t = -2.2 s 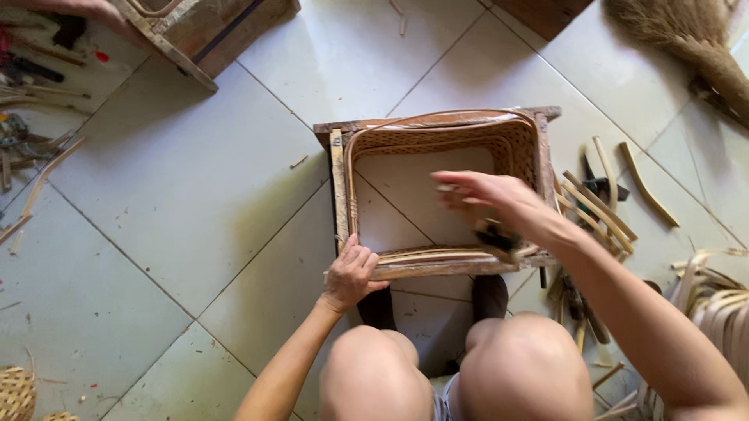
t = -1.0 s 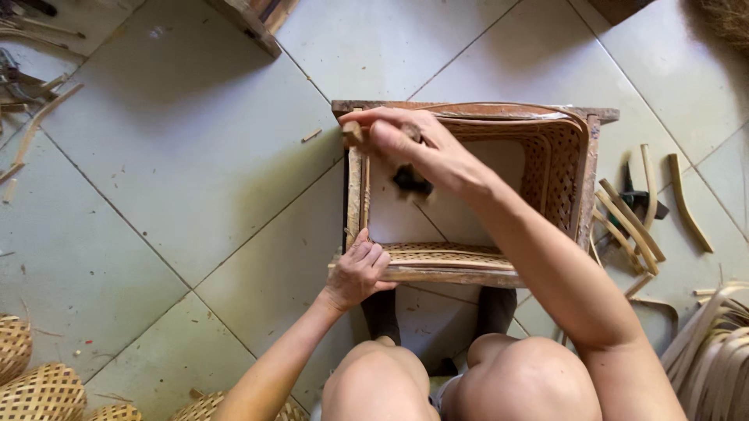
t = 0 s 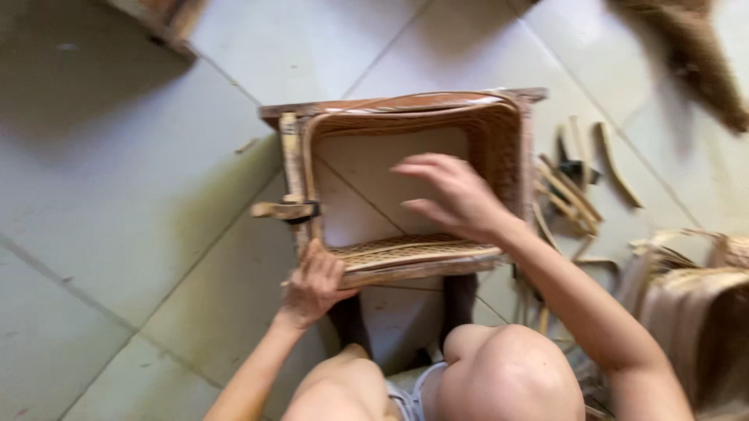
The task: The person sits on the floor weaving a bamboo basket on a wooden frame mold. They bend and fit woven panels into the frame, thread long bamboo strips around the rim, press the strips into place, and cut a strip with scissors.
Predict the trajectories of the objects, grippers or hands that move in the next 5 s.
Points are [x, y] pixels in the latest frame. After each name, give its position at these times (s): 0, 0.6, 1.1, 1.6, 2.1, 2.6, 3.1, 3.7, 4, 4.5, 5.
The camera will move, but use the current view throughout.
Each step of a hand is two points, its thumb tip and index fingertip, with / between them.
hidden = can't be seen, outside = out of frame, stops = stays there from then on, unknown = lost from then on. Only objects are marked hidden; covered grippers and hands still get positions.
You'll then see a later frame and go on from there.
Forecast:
wooden frame mold with woven basket: [407, 187] [397, 191] [400, 206] [400, 205] [400, 210] [404, 215] [406, 217] [398, 220] [403, 215] [391, 210] [389, 210]
left hand: [355, 291]/[337, 263] [352, 289]/[333, 267] [351, 297]/[335, 277] [353, 299]/[335, 281] [351, 299]/[334, 274] [285, 181]/[276, 175] [305, 179]/[283, 174] [256, 177]/[241, 156] [412, 177]/[431, 133] [412, 167]/[426, 143] [423, 171]/[425, 163]
right hand: [409, 212]/[401, 175] [508, 269]/[499, 243] [533, 329]/[513, 303] [497, 285]/[501, 256] [476, 158]/[460, 138] [418, 158]/[411, 148] [421, 182]/[414, 173] [419, 161]/[412, 152] [424, 163]/[426, 149] [498, 227]/[524, 214] [513, 213]/[512, 209]

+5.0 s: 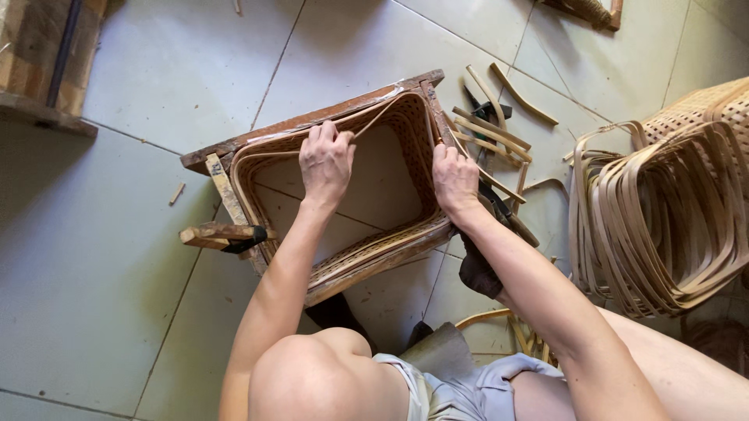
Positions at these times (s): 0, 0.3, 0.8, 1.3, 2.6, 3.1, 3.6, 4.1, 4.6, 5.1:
wooden frame mold with woven basket: [334, 193] [333, 193] [333, 191] [334, 189] [346, 200] [341, 198] [331, 208] [321, 210] [274, 182] [282, 157]
long bamboo strip: [489, 178] [489, 178] [489, 178] [489, 178] [489, 178] [489, 178] [489, 178] [489, 178] [451, 163] [508, 151]
left hand: [349, 146]/[348, 137] [350, 149]/[349, 150] [349, 138]/[348, 143] [349, 139]/[348, 134] [371, 127]/[336, 110] [365, 211]/[360, 190] [374, 254]/[371, 246] [367, 297]/[380, 234] [278, 269]/[295, 203] [386, 217]/[371, 182]
right hand: [445, 155]/[442, 152] [441, 152]/[442, 150] [445, 154]/[447, 152] [491, 179]/[493, 171] [355, 259]/[358, 248] [400, 204]/[397, 197] [456, 218]/[459, 215] [468, 174]/[459, 170] [492, 196]/[492, 191] [554, 159]/[559, 155]

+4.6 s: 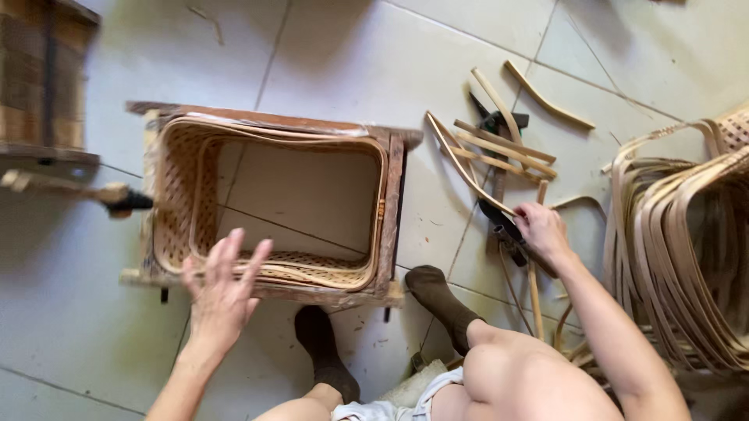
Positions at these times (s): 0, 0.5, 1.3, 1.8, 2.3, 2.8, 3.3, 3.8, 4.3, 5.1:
wooden frame mold with woven basket: [272, 205] [279, 179] [320, 236] [316, 234] [323, 231] [323, 231] [319, 239] [314, 245] [301, 255] [321, 242]
long bamboo strip: [465, 175] [516, 179] [298, 201] [312, 237] [341, 214] [332, 212] [339, 216] [358, 225] stops
long bamboo strip: [534, 281] [534, 281] [534, 281] [534, 281] [534, 281] [534, 281] [534, 281] [534, 281] [534, 281] [595, 235]
left hand: [260, 305]/[268, 243] [381, 243]/[364, 207] [423, 254]/[410, 222] [423, 255]/[425, 242] [416, 235]/[416, 228] [408, 234]/[409, 233] [401, 232]/[398, 233] [402, 324]/[399, 305] [390, 333]/[387, 316] [381, 322]/[385, 286]
right hand: [513, 215]/[514, 208] [579, 185]/[587, 178] [242, 137]/[249, 127] [255, 164]/[269, 148] [295, 159]/[294, 139] [305, 177]/[300, 160] [417, 104]/[410, 87] [531, 147]/[532, 143] [565, 152]/[567, 150] [555, 108]/[559, 104]

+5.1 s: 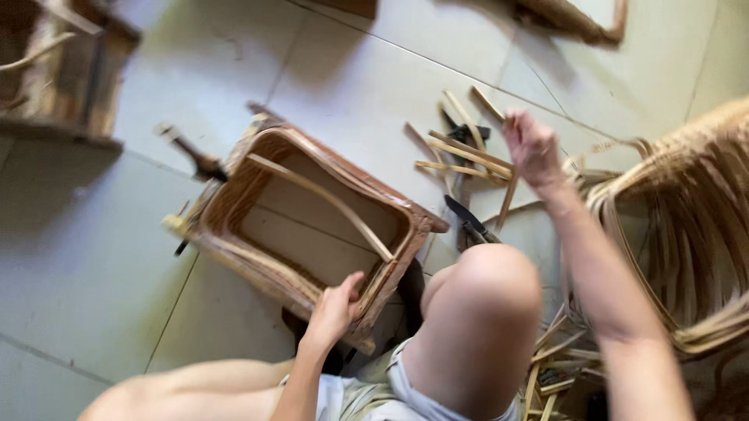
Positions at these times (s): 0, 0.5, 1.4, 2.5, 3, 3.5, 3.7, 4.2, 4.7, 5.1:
wooden frame mold with woven basket: [307, 228] [301, 226] [325, 213] [316, 212] [298, 159] [303, 193] [300, 210] stops
long bamboo strip: [510, 193] [271, 228] [288, 229] [300, 178] stops
knife with dark blade: [468, 219] [468, 219] [468, 219] [468, 219] [468, 219] [468, 219] [468, 218] [459, 207] [461, 189] [461, 189]
left hand: [355, 304]/[361, 270] [366, 256]/[365, 245] [355, 239]/[353, 238] [31, 411]/[26, 381] [288, 245]/[276, 208] [319, 265]/[315, 229] [333, 284]/[326, 248] [340, 282]/[333, 249] [337, 285]/[332, 249] [343, 283]/[336, 248]
right hand: [499, 118]/[502, 115] [227, 179]/[242, 175] [265, 198]/[259, 181] [375, 330]/[365, 301] [402, 188]/[387, 169] [469, 219]/[468, 208] [474, 230]/[477, 217] [462, 224]/[468, 212] [460, 173]/[481, 134] [489, 163]/[493, 152]

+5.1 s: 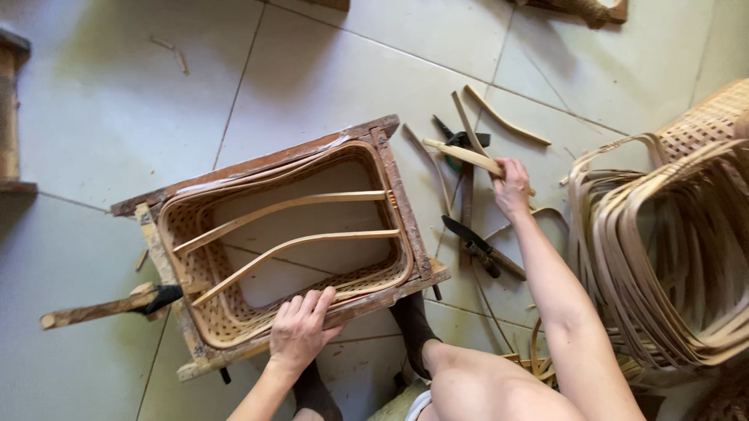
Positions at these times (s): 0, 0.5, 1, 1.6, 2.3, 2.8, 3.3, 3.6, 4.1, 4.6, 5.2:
wooden frame mold with woven basket: [284, 246] [289, 239] [286, 239] [285, 240] [288, 240] [290, 236] [292, 234] [293, 233] [296, 234] [305, 218] [313, 218]
bunch of short bamboo strips: [474, 158] [476, 155] [479, 172] [470, 202] [528, 121] stops
hammer with wooden handle: [468, 185] [468, 185] [468, 185] [468, 185] [490, 185] [418, 295] [416, 273] [415, 241] [388, 162] [278, 136] [156, 183]
left hand: [341, 323]/[329, 287] [341, 323]/[331, 283] [340, 324]/[331, 284] [341, 323]/[331, 284] [341, 322]/[334, 284] [342, 319]/[337, 281] [342, 318]/[337, 280] [345, 315]/[337, 280] [344, 316]/[337, 279] [349, 302]/[338, 270] [352, 303]/[342, 269]
right hand: [489, 166]/[493, 154] [500, 172]/[503, 160] [504, 199]/[507, 181] [508, 228]/[504, 208] [483, 188]/[496, 177] [447, 294]/[435, 270] [447, 270]/[439, 249] [442, 244]/[440, 229] [415, 175]/[423, 150] [337, 148]/[333, 129] [241, 177]/[226, 161]

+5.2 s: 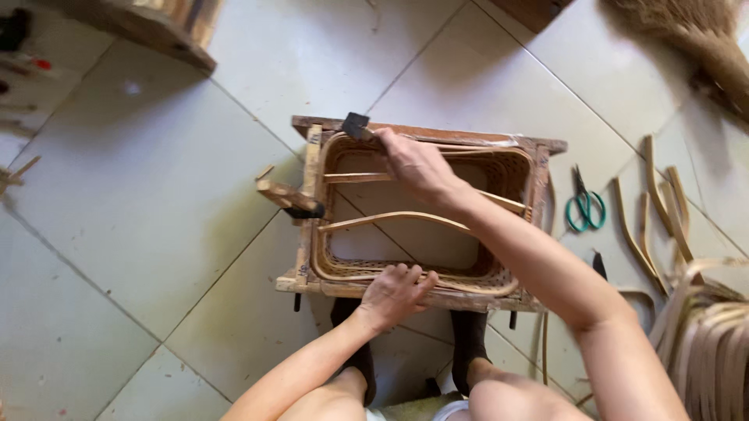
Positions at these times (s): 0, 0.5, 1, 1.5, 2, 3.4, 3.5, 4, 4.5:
wooden frame mold with woven basket: [421, 216] [398, 228] [390, 226] [397, 224] [402, 224] [405, 222] [406, 223] [400, 222] [397, 226]
short bamboo strip: [551, 205] [551, 205] [551, 205] [562, 202] [579, 196] [484, 234] [486, 238] [483, 241] [478, 241]
hammer with wooden handle: [369, 134] [612, 234] [597, 307] [576, 293] stops
left hand: [423, 309]/[432, 275] [419, 326]/[432, 285] [418, 326]/[425, 290] [421, 325]/[427, 289] [423, 320]/[427, 291] [427, 318]/[429, 291] [431, 318]/[429, 288] [437, 166]/[439, 154] [435, 162]/[435, 156]
right hand: [390, 154]/[385, 135] [572, 235]/[594, 221] [552, 275]/[575, 271] [541, 232]/[553, 234] [552, 224]/[565, 222] [489, 163]/[479, 167] [486, 164]/[476, 172] [466, 170]/[472, 174] [461, 182]/[467, 181]

